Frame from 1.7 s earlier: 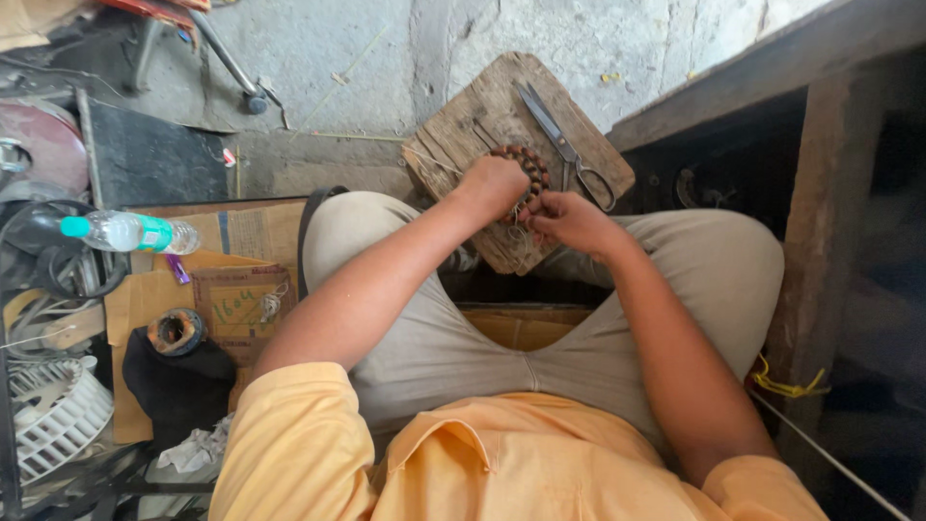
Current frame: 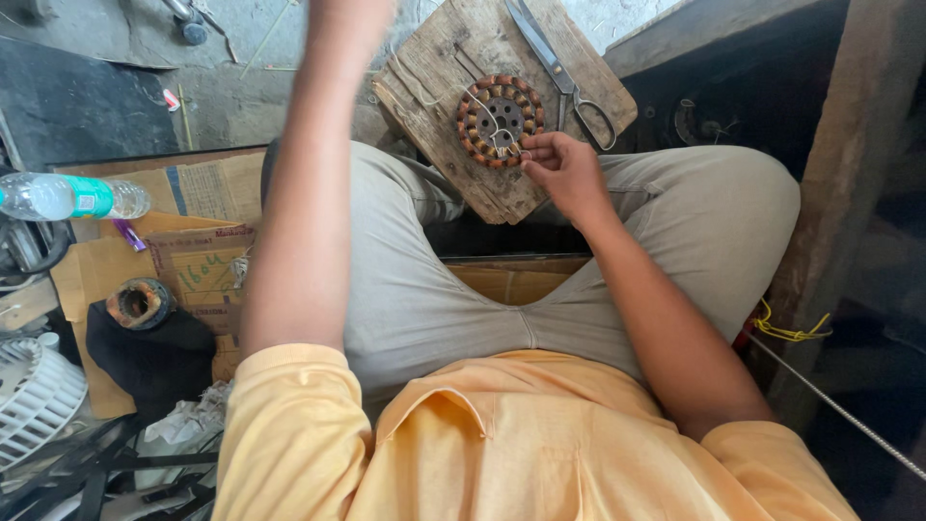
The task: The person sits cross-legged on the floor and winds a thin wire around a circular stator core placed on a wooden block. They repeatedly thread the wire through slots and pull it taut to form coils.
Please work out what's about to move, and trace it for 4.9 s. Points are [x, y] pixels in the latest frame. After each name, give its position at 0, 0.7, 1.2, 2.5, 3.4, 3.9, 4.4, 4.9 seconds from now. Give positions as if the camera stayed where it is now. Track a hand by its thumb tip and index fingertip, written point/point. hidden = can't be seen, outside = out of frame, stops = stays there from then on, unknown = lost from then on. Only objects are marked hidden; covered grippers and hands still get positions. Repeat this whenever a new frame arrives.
thin white binding thread: [441, 98] [508, 146] [489, 139] [510, 123] [566, 188] [604, 177] [574, 282] [660, 237]
right hand: [524, 164]/[524, 145] [527, 165]/[528, 154] [517, 159]/[529, 151] [511, 144]/[519, 113] [571, 186]/[577, 181] [617, 190]/[648, 141] [592, 294]/[580, 283] [830, 219]/[782, 190]

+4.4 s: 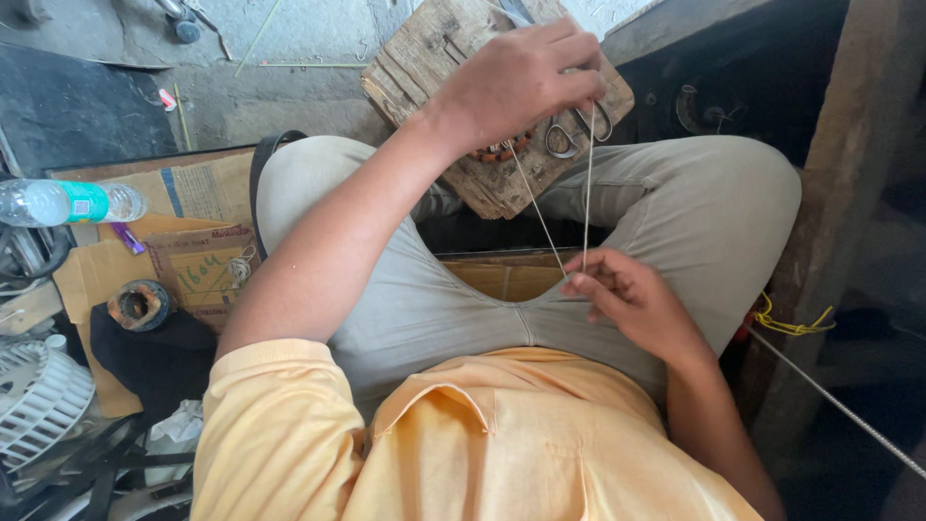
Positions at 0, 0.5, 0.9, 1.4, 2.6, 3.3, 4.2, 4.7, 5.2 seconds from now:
thin white binding thread: [564, 272] [648, 225] [579, 114] [505, 173] [547, 99] [545, 153] [501, 159] stops
left hand: [583, 101]/[589, 91] [523, 164]/[558, 95] [522, 259]/[518, 250] [524, 286]/[538, 229] [543, 104]/[533, 91] [556, 266]/[592, 227] [485, 128]/[489, 126] [484, 131]/[489, 135] [488, 130]/[495, 135]
right hand: [584, 285]/[572, 274] [819, 202]/[769, 173] [793, 170]/[734, 142] [701, 26]/[647, 28] [568, 78]/[539, 91] [607, 80]/[609, 80] [531, 160]/[537, 153] [527, 158]/[533, 151] [524, 152]/[533, 145]

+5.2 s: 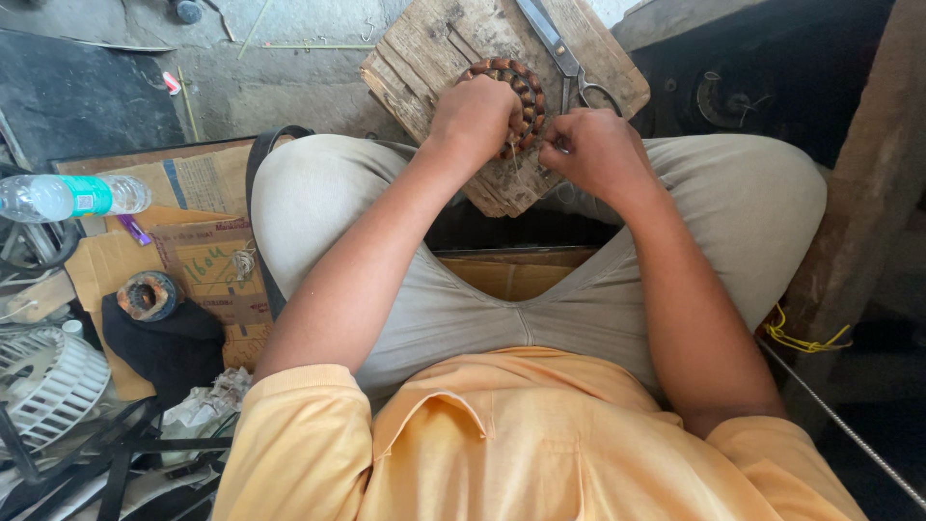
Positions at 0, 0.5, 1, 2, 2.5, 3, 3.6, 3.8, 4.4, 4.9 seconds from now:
thin white binding thread: [515, 156] [515, 150] [516, 156] [518, 150] [487, 73] [411, 82] [501, 124] [415, 84] [502, 94] [449, 87]
left hand: [504, 122]/[511, 128] [509, 108]/[513, 113] [510, 110]/[514, 113] [506, 111]/[508, 103] outside [495, 87]/[506, 89] [491, 70]/[497, 72] [499, 117]/[506, 99] [471, 25]/[462, 25] outside
right hand: [543, 150]/[552, 141] [547, 132]/[556, 125] [544, 149]/[548, 137] [523, 145]/[538, 143] [525, 139]/[537, 133] [528, 133]/[540, 134] [527, 132]/[536, 131] [527, 133]/[538, 133] [528, 130]/[538, 129] [527, 99]/[525, 120]

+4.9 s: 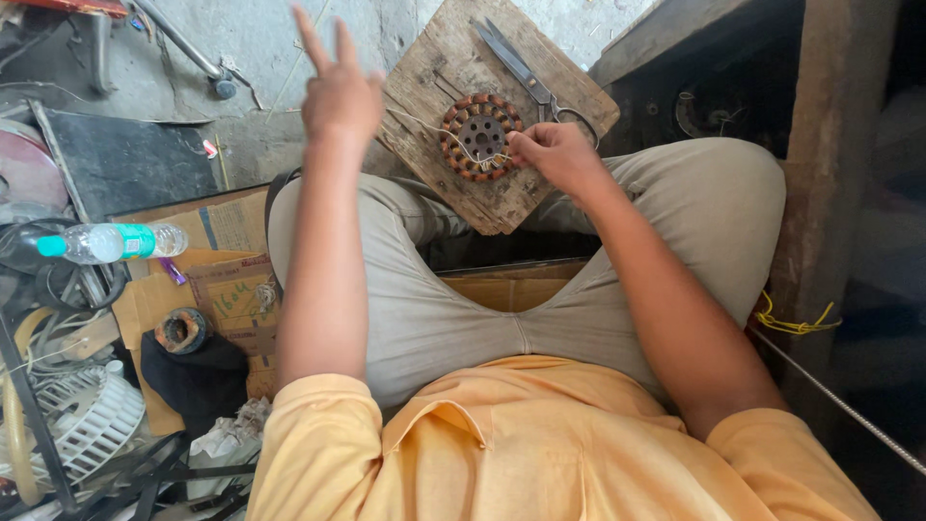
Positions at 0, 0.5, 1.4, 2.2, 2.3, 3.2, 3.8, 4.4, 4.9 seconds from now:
thin white binding thread: [441, 133] [507, 145] [471, 146] [450, 118] [453, 117] [588, 130] [593, 86] [587, 87] [533, 130]
left hand: [373, 70]/[325, 9] [488, 139]/[489, 140] [427, 132]/[416, 125] [396, 79]/[385, 72] [399, 71]/[387, 67] [552, 176]/[549, 170] [535, 55]/[577, 75] [381, 11]/[391, 28] [576, 148]/[566, 132]
right hand: [511, 137]/[512, 155] [512, 145]/[509, 143] [520, 168]/[526, 151] [505, 168]/[511, 163] [499, 167]/[500, 148] [651, 48]/[632, 38] [651, 98]/[632, 102] [664, 112]/[701, 97] [583, 94]/[571, 101]

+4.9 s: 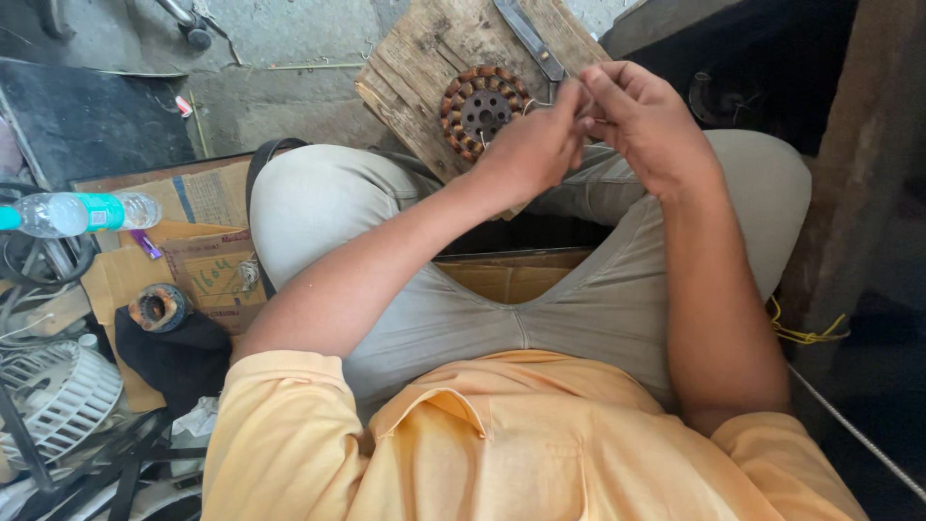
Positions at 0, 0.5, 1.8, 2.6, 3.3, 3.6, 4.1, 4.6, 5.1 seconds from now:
thin white binding thread: [541, 104] [583, 122] [562, 128] [560, 129] [545, 136] [558, 161] [524, 161] [528, 162] [532, 162]
left hand: [587, 128]/[577, 109] [574, 233]/[594, 157] [494, 121]/[511, 101] [473, 113]/[483, 110] [503, 133]/[510, 134] [532, 182]/[531, 190] [559, 215]/[572, 205] [534, 248]/[541, 213] [481, 136]/[496, 54]
right hand: [601, 67]/[587, 74] [657, 36]/[638, 36] [599, 77]/[602, 73] [581, 101]/[581, 79] [560, 112]/[565, 104] [551, 135]/[549, 123] [547, 152]/[546, 142] [548, 147]/[544, 132] [544, 146]/[541, 135]

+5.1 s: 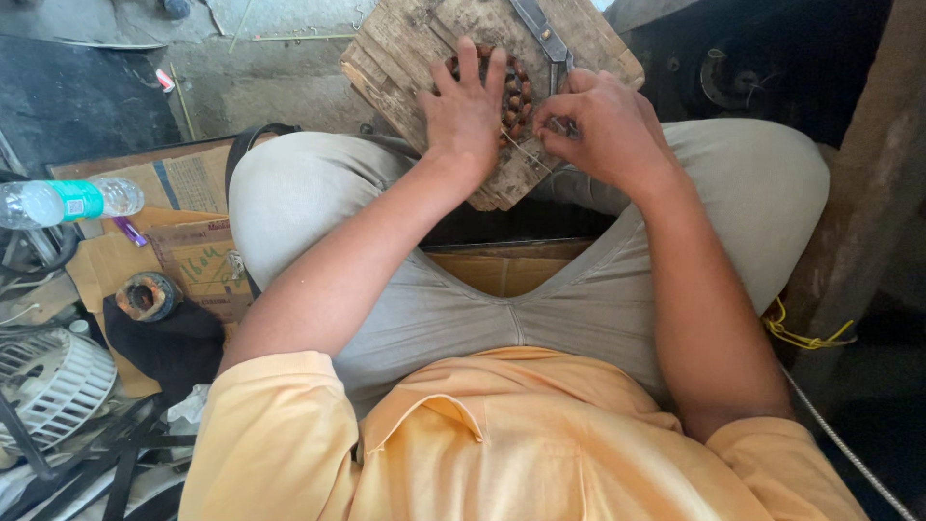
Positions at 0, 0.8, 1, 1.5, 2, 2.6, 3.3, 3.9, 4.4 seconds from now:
thin white binding thread: [532, 156] [520, 156] [521, 158] [525, 159] [522, 159] [524, 159] [502, 139] [473, 88] [493, 127]
left hand: [478, 126]/[495, 37] [470, 99]/[482, 85] [474, 106]/[479, 105] [471, 103]/[474, 103] [476, 104]/[479, 106] [476, 101]/[479, 103] [479, 96]/[486, 93] [401, 8]/[402, 16] [463, 80]/[472, 73]
right hand: [546, 139]/[542, 128] [541, 143]/[537, 132] [541, 142]/[538, 131] [537, 138]/[540, 127] [535, 130]/[541, 121] [531, 132]/[543, 127] [513, 151]/[524, 143] [510, 145]/[526, 135] [518, 133]/[528, 130]

